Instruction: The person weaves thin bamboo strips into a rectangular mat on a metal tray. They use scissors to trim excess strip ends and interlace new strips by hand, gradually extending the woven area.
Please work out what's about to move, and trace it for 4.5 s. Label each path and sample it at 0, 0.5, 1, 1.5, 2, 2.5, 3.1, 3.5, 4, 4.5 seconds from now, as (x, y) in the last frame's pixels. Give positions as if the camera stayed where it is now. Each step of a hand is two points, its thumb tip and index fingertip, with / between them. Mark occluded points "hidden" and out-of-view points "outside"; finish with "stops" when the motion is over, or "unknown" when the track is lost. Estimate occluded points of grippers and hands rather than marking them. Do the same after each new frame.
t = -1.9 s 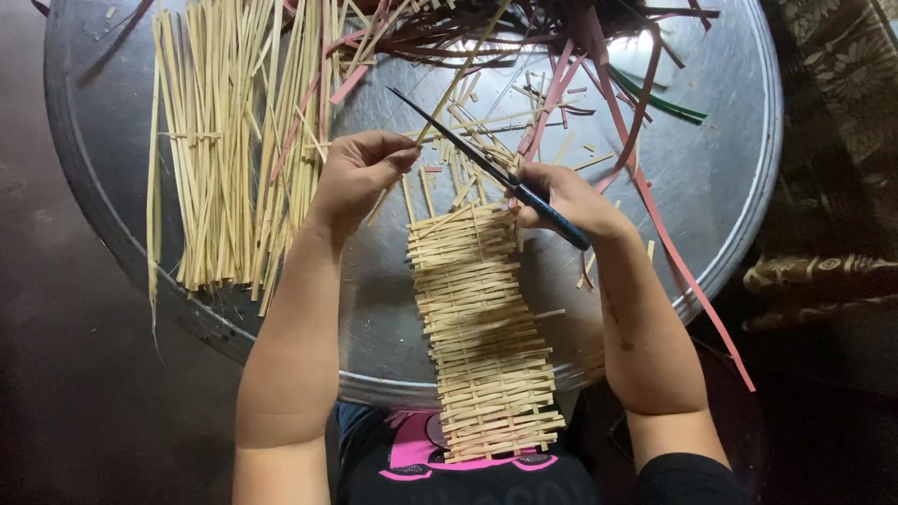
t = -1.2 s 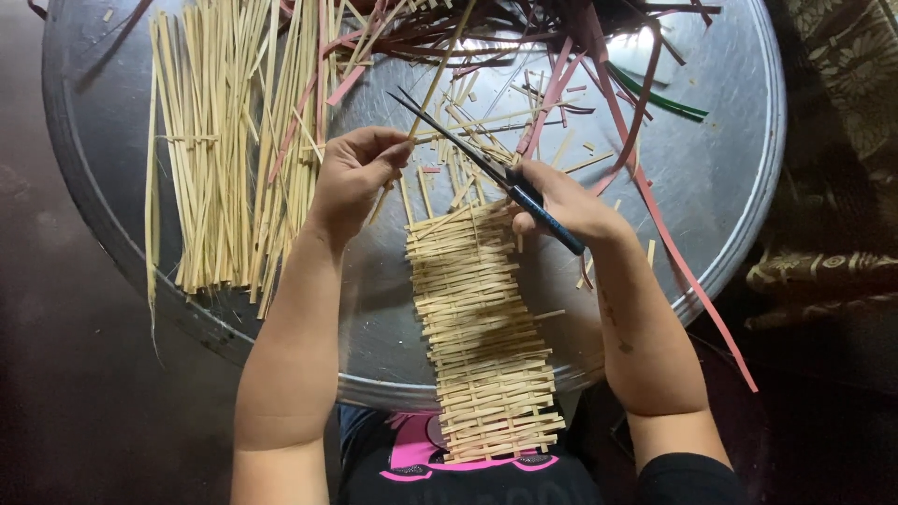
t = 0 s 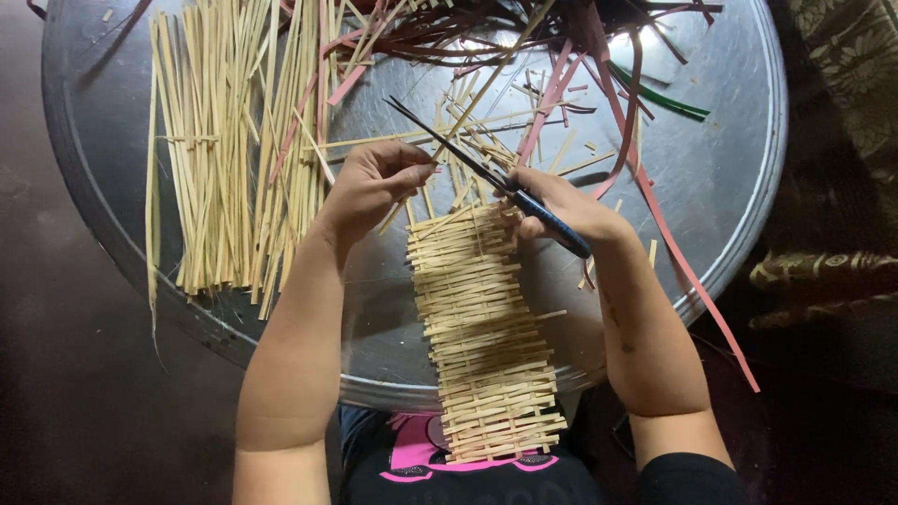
black-handled scissors: (505, 188) (505, 194) (500, 192) (497, 189) (578, 109) (586, 102) (621, 106) (623, 114) (612, 115) (585, 121)
long bamboo strip: (494, 76) (494, 76) (492, 70) hidden hidden hidden hidden (570, 137) (547, 150) (538, 141)
left hand: (433, 170)/(435, 162) (437, 169)/(439, 162) (436, 169)/(436, 162) (432, 173)/(434, 164) (461, 115)/(453, 120) (443, 128)/(432, 138) (510, 197)/(508, 208) (496, 189)/(515, 201) (521, 191)/(532, 200) (517, 192)/(530, 195)
right hand: (512, 232)/(502, 197) (508, 233)/(502, 200) (499, 221)/(499, 204) (507, 232)/(511, 214) (544, 159)/(564, 151) (546, 141)/(566, 136) (555, 139)/(571, 132) (541, 154)/(564, 146) (528, 161)/(561, 151) (523, 168)/(546, 151)

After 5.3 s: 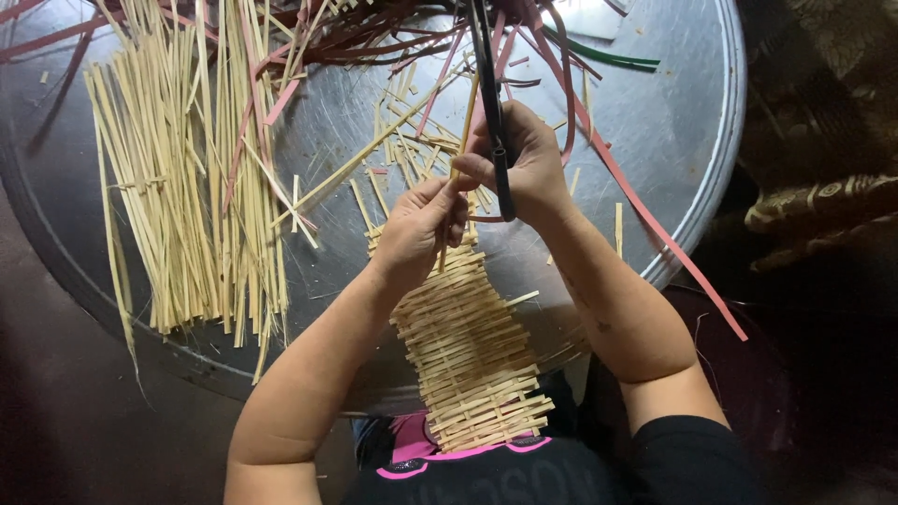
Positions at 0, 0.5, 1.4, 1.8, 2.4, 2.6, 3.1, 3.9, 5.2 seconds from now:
black-handled scissors: (491, 98) (494, 101) (479, 122) (436, 166) (437, 172) (439, 172) (441, 174) (484, 163) (489, 93)
long bamboo strip: (467, 119) (468, 121) (378, 91) (332, 83) (383, 82) (382, 82) (388, 84) hidden hidden
short bamboo strip: hidden hidden hidden hidden hidden hidden hidden (376, 146) (444, 185)
left hand: (455, 179)/(472, 182) (454, 178)/(473, 181) (374, 147)/(396, 144) (326, 139)/(351, 138) (359, 148)/(384, 154) (359, 151)/(382, 157) (360, 155)/(384, 157) (363, 170)/(385, 174) (466, 175)/(459, 185)
right hand: (455, 156)/(476, 129) (451, 160)/(472, 131) (465, 178)/(460, 149) (449, 220)/(454, 186) (452, 217)/(447, 191) (451, 219)/(446, 192) (452, 226)/(449, 197) (491, 217)/(465, 175) (462, 147)/(477, 121)

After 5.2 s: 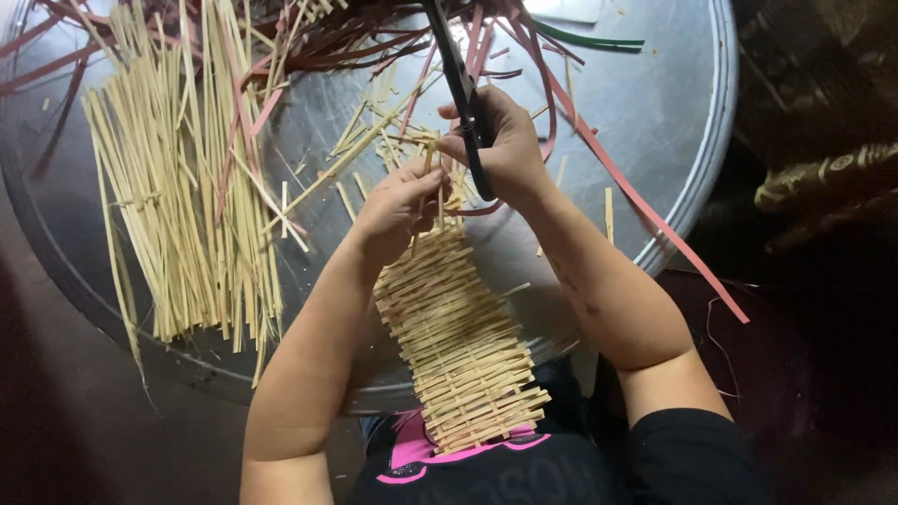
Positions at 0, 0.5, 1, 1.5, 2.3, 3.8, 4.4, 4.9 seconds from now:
black-handled scissors: (460, 87) (458, 96) (527, 71) (554, 56) (548, 75) stops
short bamboo strip: (425, 182) (424, 183) (333, 171) (322, 157) (300, 160) hidden hidden hidden
left hand: (446, 171)/(440, 181) (449, 176)/(446, 187) (325, 162)/(325, 155) (333, 161)/(336, 162) (315, 173)/(305, 148) (391, 188)/(346, 178) (371, 181)/(339, 186) (372, 191)/(356, 185)
right hand: (437, 143)/(451, 116) (437, 149)/(450, 126) (544, 119)/(557, 98) (567, 94)/(591, 82) (536, 80)/(538, 79) (556, 89)/(549, 88) (428, 140)/(449, 160) (437, 132)/(447, 139)

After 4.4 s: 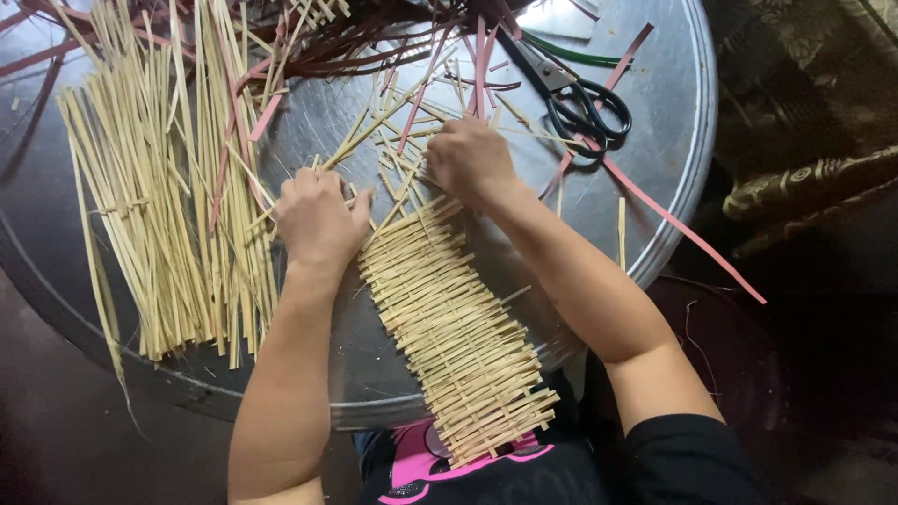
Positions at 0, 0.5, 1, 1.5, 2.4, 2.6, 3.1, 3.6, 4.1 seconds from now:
woven bamboo mat: (453, 330) (453, 330) (453, 330) (428, 313) (431, 271) (433, 267) (438, 270) (440, 278) (443, 297)
short bamboo strip: hidden hidden hidden (382, 138) (378, 159) (389, 149) (392, 161) (371, 159) (451, 78)
left hand: (369, 189)/(335, 194) (371, 199)/(354, 193) (358, 197)/(357, 182) (304, 158)/(280, 151) (334, 155)/(337, 163) (283, 146)/(309, 158) (262, 143)/(285, 159) (289, 159)/(368, 155) (387, 189)/(384, 176)
right hand: (427, 148)/(447, 168) (432, 140)/(444, 147) (485, 79)/(478, 93) (410, 169)/(418, 168) (418, 168)/(419, 162) (426, 161)/(427, 157) (431, 161)/(432, 159) (415, 169)/(413, 167) (479, 108)/(482, 99)

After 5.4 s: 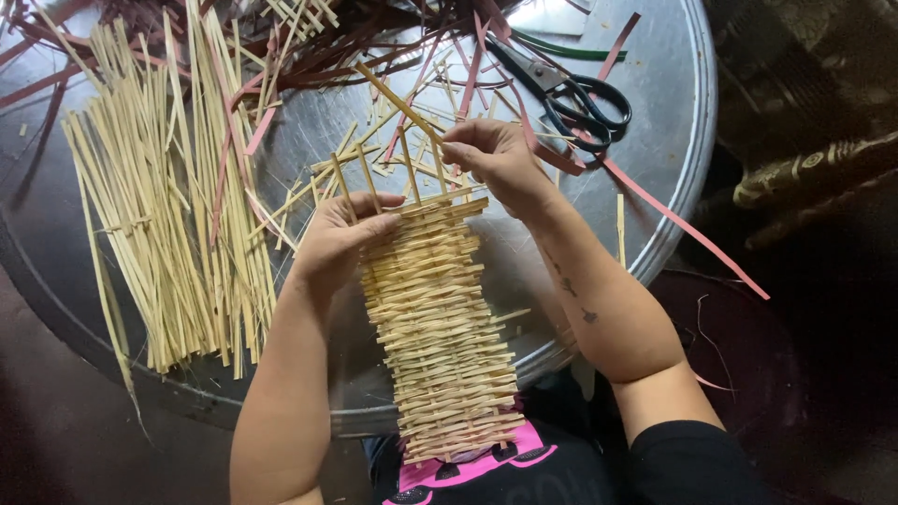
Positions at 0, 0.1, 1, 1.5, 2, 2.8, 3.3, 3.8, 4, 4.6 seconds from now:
woven bamboo mat: (439, 325) (438, 326) (445, 324) (445, 325) (447, 332) (467, 335) (459, 330) (454, 326) (454, 326) (434, 295)
short bamboo strip: (400, 104) (394, 127) (394, 143) (392, 152) (405, 171) (435, 204) (429, 202) (425, 201) (378, 197) (378, 197)
left hand: (401, 219)/(400, 201) (402, 216)/(402, 199) (392, 225)/(383, 165) (390, 224)/(384, 165) (398, 231)/(398, 176) (413, 233)/(398, 180) (367, 205)/(392, 208) (363, 209)/(383, 211) (368, 212)/(384, 213) (368, 214)/(339, 177)
right hand: (439, 143)/(437, 138) (437, 152)/(433, 145) (441, 159)/(436, 149) (440, 164)/(435, 155) (451, 173)/(444, 166) (478, 198)/(465, 197) (469, 190)/(453, 190) (470, 186)/(455, 187) (455, 152)/(451, 143) (390, 249)/(378, 177)

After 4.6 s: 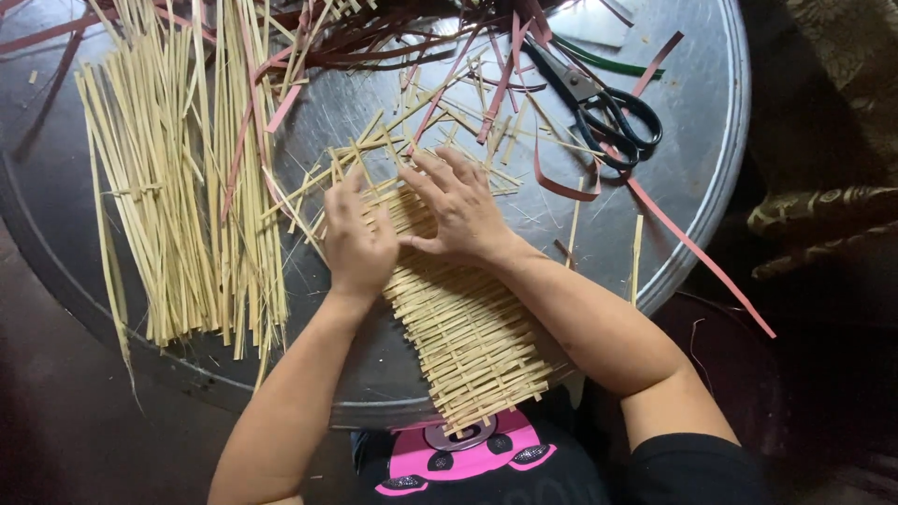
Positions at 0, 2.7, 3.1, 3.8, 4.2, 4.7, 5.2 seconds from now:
short bamboo strip: hidden (221, 179) (337, 191) (472, 136) (457, 149) (475, 147) (466, 151)
left hand: (386, 207)/(361, 167) (226, 168)/(231, 181) (268, 166)/(274, 180) (370, 203)/(344, 209) (363, 197)/(342, 203) (372, 203)/(347, 202) (364, 200)/(347, 204)

